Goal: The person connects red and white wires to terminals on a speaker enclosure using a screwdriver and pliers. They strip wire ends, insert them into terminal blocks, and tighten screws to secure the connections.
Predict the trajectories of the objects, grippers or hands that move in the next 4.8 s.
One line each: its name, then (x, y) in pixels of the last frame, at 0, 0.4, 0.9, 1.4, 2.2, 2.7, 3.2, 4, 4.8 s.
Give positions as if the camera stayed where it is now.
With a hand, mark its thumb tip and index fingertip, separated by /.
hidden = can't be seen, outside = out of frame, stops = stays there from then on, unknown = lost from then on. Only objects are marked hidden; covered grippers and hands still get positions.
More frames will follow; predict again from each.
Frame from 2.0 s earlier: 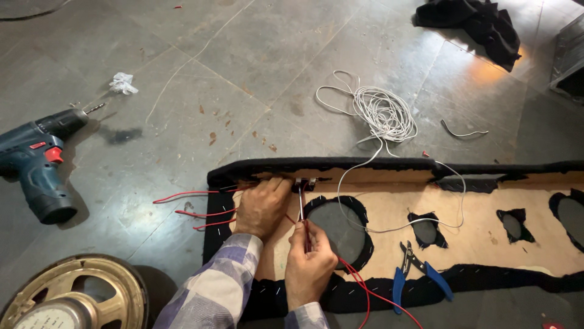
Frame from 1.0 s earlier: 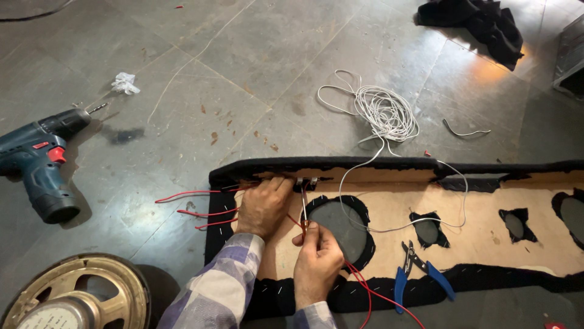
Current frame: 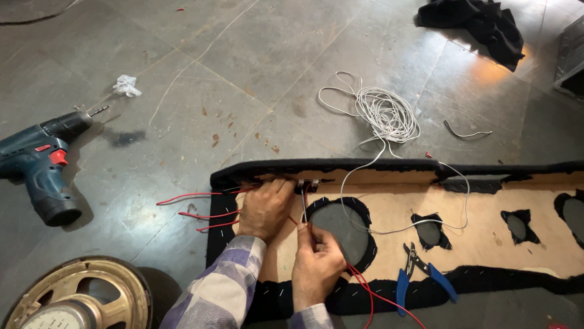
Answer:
left hand: (287, 191)/(291, 183) (287, 195)/(291, 182) (285, 196)/(290, 184) (286, 193)/(289, 187) (287, 192)/(291, 185) (286, 193)/(289, 189) (293, 184)/(285, 167) (287, 177)/(283, 154) (289, 179)/(283, 156)

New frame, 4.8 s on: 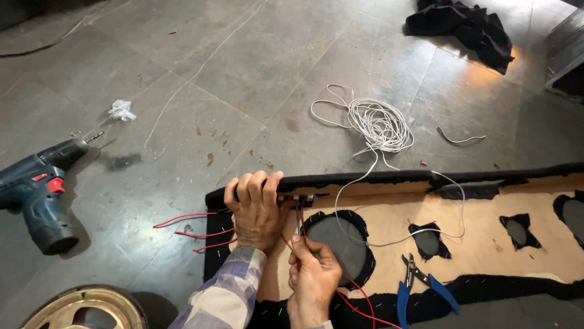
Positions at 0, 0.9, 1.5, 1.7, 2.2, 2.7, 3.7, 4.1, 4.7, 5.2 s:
red-handled screwdriver: (301, 242) (305, 243) (301, 245) (303, 244) (303, 244) (301, 245) (306, 242) (305, 242) (320, 245) (320, 246)
left hand: (284, 194)/(277, 172) (285, 192)/(278, 171) (291, 192)/(278, 171) (288, 191)/(277, 171) (295, 195)/(278, 171) (292, 192)/(278, 171) (289, 190)/(277, 171) (288, 192)/(278, 169) (314, 198)/(287, 165) (315, 198)/(288, 165)
right hand: (296, 240)/(299, 244) (296, 237)/(301, 241) (294, 238)/(302, 239) (295, 239)/(301, 241) (295, 240)/(304, 242) (293, 240)/(300, 241) (298, 238)/(305, 240) (298, 237)/(305, 240) (312, 239)/(320, 239) (312, 239)/(321, 239)

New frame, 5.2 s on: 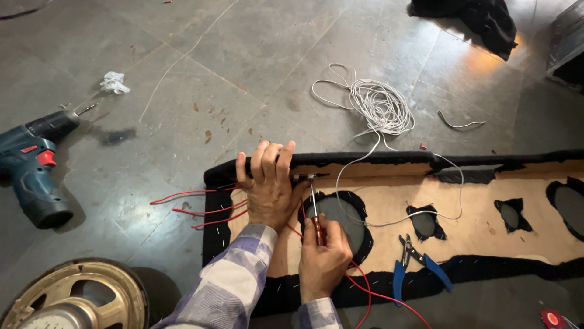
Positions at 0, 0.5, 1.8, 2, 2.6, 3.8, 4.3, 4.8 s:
red-handled screwdriver: (318, 226) (318, 225) (286, 227) (292, 226) (289, 229) (290, 224) stops
left hand: (314, 178)/(288, 143) (310, 175)/(288, 148) (270, 191)/(225, 142) (277, 186)/(239, 142) (284, 180)/(253, 138) stops
right hand: (310, 219)/(319, 219) (310, 219)/(316, 218) (279, 227)/(286, 225) (284, 223)/(293, 219) (283, 223)/(289, 220) (287, 214)/(289, 217) (280, 216)/(291, 217) (287, 215)/(295, 216)

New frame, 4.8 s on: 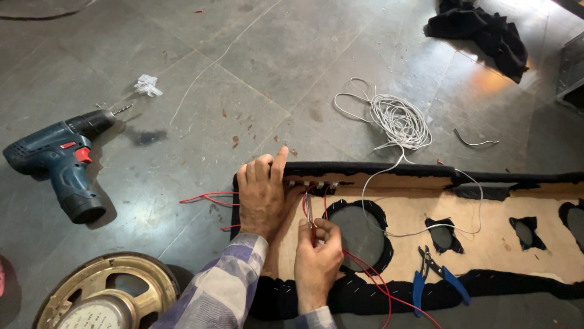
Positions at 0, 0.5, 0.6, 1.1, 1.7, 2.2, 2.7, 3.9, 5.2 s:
red-handled screwdriver: (311, 231) (310, 237) (310, 233) (309, 231) (312, 234) (312, 230) (310, 231) (311, 228) (298, 236)
left hand: (308, 187)/(281, 147) (306, 186)/(282, 147) (306, 187)/(281, 147) (306, 185)/(282, 151) (306, 186)/(281, 151) (306, 186)/(281, 152) (306, 185)/(280, 151) (308, 186)/(281, 151) (294, 190)/(262, 148)
right hand: (308, 223)/(314, 224) (316, 221)/(308, 222) (312, 222)/(313, 221) (304, 219)/(305, 223) (305, 226)/(312, 228) (308, 223)/(309, 227) (303, 225)/(310, 228) (304, 221)/(306, 223) (287, 231)/(297, 226)

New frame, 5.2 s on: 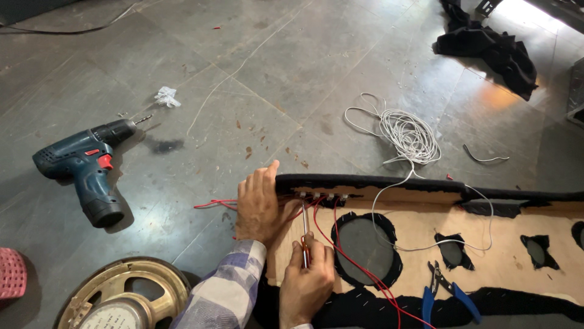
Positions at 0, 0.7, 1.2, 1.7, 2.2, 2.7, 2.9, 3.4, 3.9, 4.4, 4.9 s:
left hand: (304, 201)/(274, 159) (305, 201)/(273, 160) (303, 200)/(273, 160) (304, 201)/(273, 160) (303, 200)/(273, 160) (302, 199)/(272, 161) (304, 199)/(273, 162) (301, 198)/(274, 167) (301, 196)/(276, 173) stops
right hand: (296, 242)/(306, 236) (306, 235)/(305, 237) (299, 237)/(303, 245) (297, 232)/(309, 236) (308, 232)/(301, 234) (297, 235)/(306, 234) (307, 231)/(302, 235) (300, 238)/(307, 238) (302, 232)/(303, 236) (300, 233)/(302, 241) (297, 232)/(307, 233)

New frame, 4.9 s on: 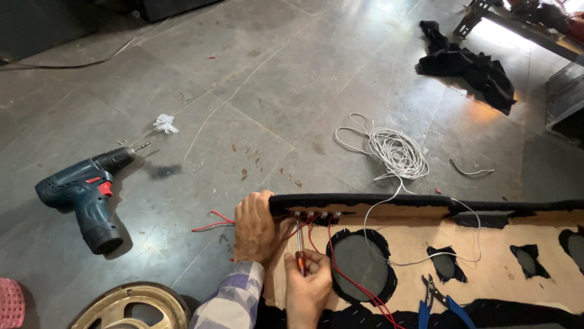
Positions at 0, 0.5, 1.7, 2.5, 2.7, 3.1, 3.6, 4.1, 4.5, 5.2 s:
red-handled screwdriver: (301, 259) (304, 257) (302, 260) (302, 260) (304, 259) (310, 262) (297, 290) stops
blue-handled wire stripper pliers: (437, 301) (437, 301) (437, 301) (437, 301) (437, 301) (437, 301) (429, 291) (429, 272) (313, 252) (317, 243)
left hand: (295, 217)/(271, 192) (298, 217)/(270, 192) (297, 218)/(270, 191) (296, 217)/(270, 192) (296, 216)/(270, 193) (298, 217)/(271, 191) (282, 213)/(261, 199) (288, 221)/(278, 214) (287, 225)/(278, 223) (295, 227)/(289, 218)
right hand: (293, 251)/(303, 251) (298, 247)/(301, 251) (293, 256)/(299, 257) (293, 258)/(297, 260) (295, 249)/(299, 252) (298, 254)/(307, 252) (394, 304)/(444, 284) (417, 288)/(438, 264) (308, 248)/(306, 253) (311, 233)/(307, 240)

